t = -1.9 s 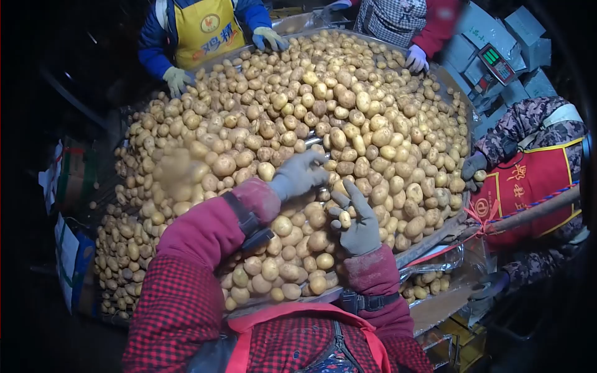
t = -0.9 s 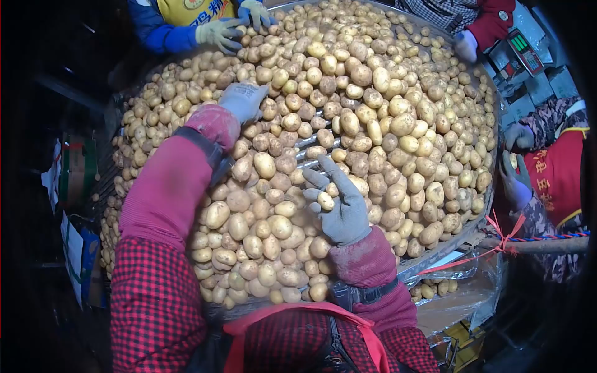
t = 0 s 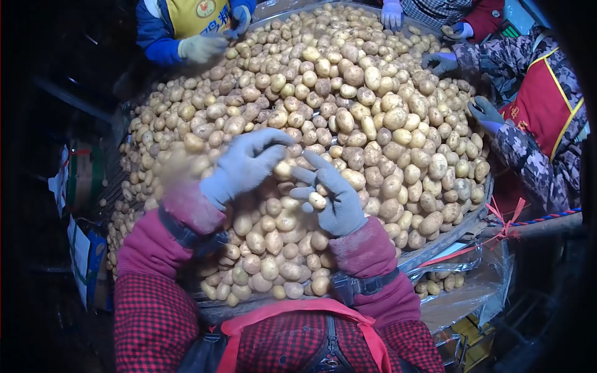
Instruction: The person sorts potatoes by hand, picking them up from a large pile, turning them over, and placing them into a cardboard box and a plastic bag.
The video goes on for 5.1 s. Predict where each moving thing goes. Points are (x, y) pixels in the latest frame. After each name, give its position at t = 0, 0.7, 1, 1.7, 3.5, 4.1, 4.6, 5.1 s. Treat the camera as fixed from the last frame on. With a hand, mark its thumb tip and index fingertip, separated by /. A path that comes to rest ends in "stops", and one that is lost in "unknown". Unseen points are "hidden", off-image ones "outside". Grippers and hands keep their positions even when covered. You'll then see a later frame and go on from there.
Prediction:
small pale potato: (317, 200) (329, 198) (321, 207) (369, 181) (344, 179) (316, 190) (321, 214) (372, 337)
small oblong potato: (282, 170) (324, 176) (311, 187) (374, 160) (345, 159) (339, 178) (371, 276) (387, 336)
large yellow potato: hidden hidden hidden hidden hidden (349, 123) (287, 143) (378, 231)
left hand: (282, 150)/(292, 143) (303, 141)/(305, 129) (342, 92)/(334, 65) (325, 211)/(332, 183) (337, 150)/(350, 117) (352, 137)/(355, 109) (276, 124)/(306, 127) (383, 232)/(387, 221)
right hand: (315, 182)/(310, 155) (322, 185)/(316, 157) (313, 190)/(302, 164) (392, 155)/(372, 135) (369, 154)/(344, 138) (336, 174)/(312, 169) (321, 226)/(318, 187) (384, 338)/(373, 321)

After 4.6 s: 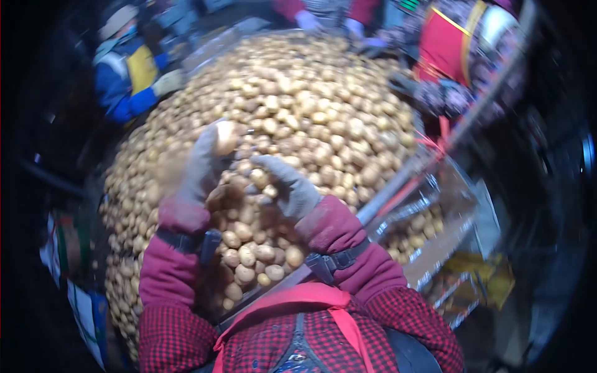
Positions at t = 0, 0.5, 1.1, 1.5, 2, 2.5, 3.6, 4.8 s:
small pale potato: (259, 177) (359, 286) (416, 303) (453, 301) hidden hidden hidden hidden
small oblong potato: (324, 222) (375, 281) (429, 301) (456, 307) hidden hidden hidden hidden
large yellow potato: (224, 137) (321, 191) (358, 185) (412, 255) (458, 284) (455, 329) hidden hidden
left hand: (213, 125)/(235, 125) (324, 188)/(327, 182) (363, 198)/(363, 184) (420, 251)/(416, 237) (457, 292)/(462, 272) (443, 317)/(447, 308) (270, 239)/(277, 212) (223, 207)/(223, 163)
right hand: (262, 184)/(251, 159) (370, 281)/(354, 272) (431, 299)/(415, 290) (464, 299)/(458, 291) (477, 293)/(470, 279) (461, 330)/(461, 323) (346, 194)/(350, 176) (344, 192)/(346, 179)

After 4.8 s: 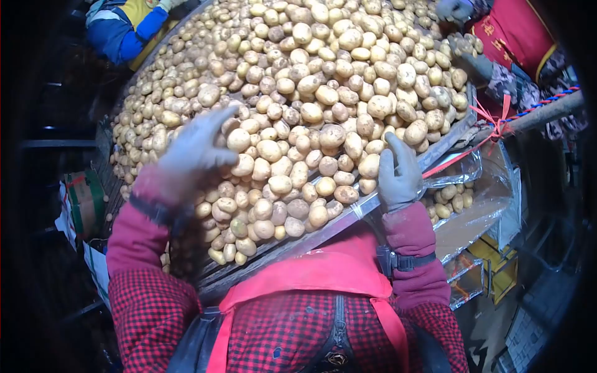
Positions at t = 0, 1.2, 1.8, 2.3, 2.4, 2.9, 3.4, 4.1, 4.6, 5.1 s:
left hand: (237, 157)/(237, 104) (260, 52)/(252, 41) (269, 90)/(261, 80) (290, 144)/(286, 97) (287, 161)/(287, 107) (301, 139)/(284, 94) (349, 107)/(325, 68) (345, 47)/(349, 19) (308, 17)/(302, 1) (242, 51)/(247, 35)
right hand: (386, 152)/(390, 137) (382, 153)/(386, 136) (381, 152)/(385, 136) (374, 159)/(384, 135) (366, 165)/(382, 132) (333, 165)/(349, 117) (335, 136)/(366, 90) (349, 65)/(368, 46) (318, 50)/(327, 29) (318, 51)/(324, 32)

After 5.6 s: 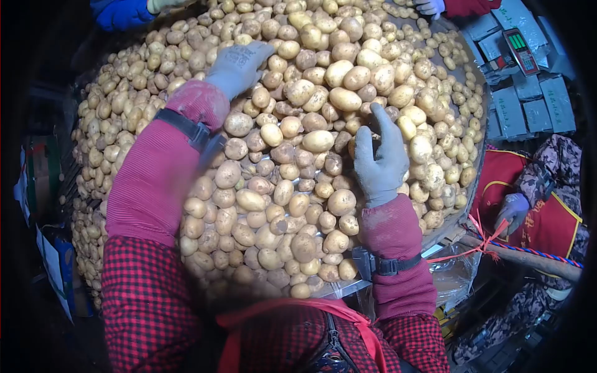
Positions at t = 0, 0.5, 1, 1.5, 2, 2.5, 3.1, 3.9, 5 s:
round yellow potato: hidden (271, 103) (389, 234) (421, 311) (416, 338) (400, 344) (367, 372) (400, 366) hidden
left hand: (259, 71)/(270, 49) (277, 122)/(281, 81) (333, 176)/(342, 141) (313, 176)/(335, 153) (311, 172)/(333, 151) (311, 172)/(336, 153) (313, 173)/(333, 147) (311, 169)/(334, 147) (320, 185)/(337, 157)
right hand: (363, 130)/(375, 107) (375, 145)/(381, 119) (417, 228)/(396, 199) (440, 313)/(428, 290) (419, 340)/(427, 332) (410, 345)/(409, 338) outside/(375, 370) (397, 363)/(409, 365) (430, 317)/(438, 294)

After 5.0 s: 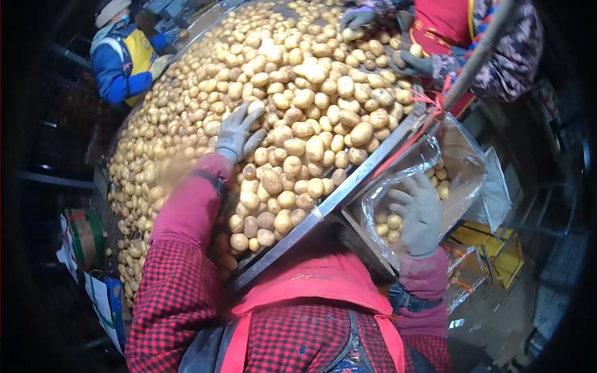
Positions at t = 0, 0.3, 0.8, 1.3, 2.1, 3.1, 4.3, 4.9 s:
left hand: (263, 132)/(260, 108) (241, 142)/(237, 119) (240, 99)/(230, 94) (260, 123)/(263, 100) (254, 107)/(259, 96) (251, 140)/(257, 132) (228, 160)/(229, 137) (224, 150)/(219, 128)
right hand: (418, 197)/(418, 174) (319, 166)/(311, 154) (280, 140)/(277, 136) (295, 137)/(282, 136) (296, 140)/(282, 135) (299, 138)/(283, 135) (290, 149)/(283, 128) (294, 146)/(284, 129)

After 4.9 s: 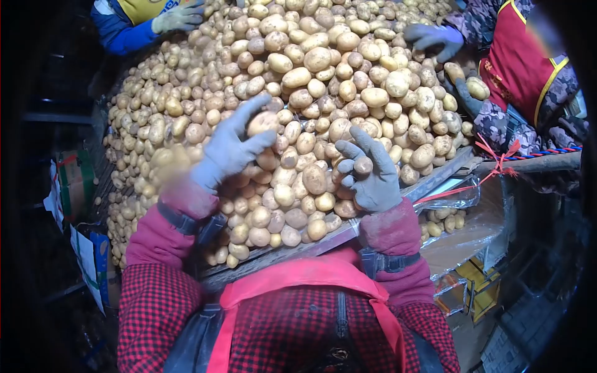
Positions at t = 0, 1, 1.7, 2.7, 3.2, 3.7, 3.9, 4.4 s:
left hand: (273, 136)/(269, 103) (260, 129)/(264, 103) (261, 129)/(272, 104) (270, 117)/(265, 108) (281, 119)/(263, 108) (287, 134)/(282, 123) (286, 145)/(290, 124) (286, 150)/(295, 137)
right hand: (366, 160)/(355, 130) (365, 162)/(355, 133) (371, 152)/(351, 130) (375, 144)/(349, 128) (367, 154)/(350, 128) (373, 144)/(346, 128) (373, 143)/(345, 128) (362, 155)/(348, 129)

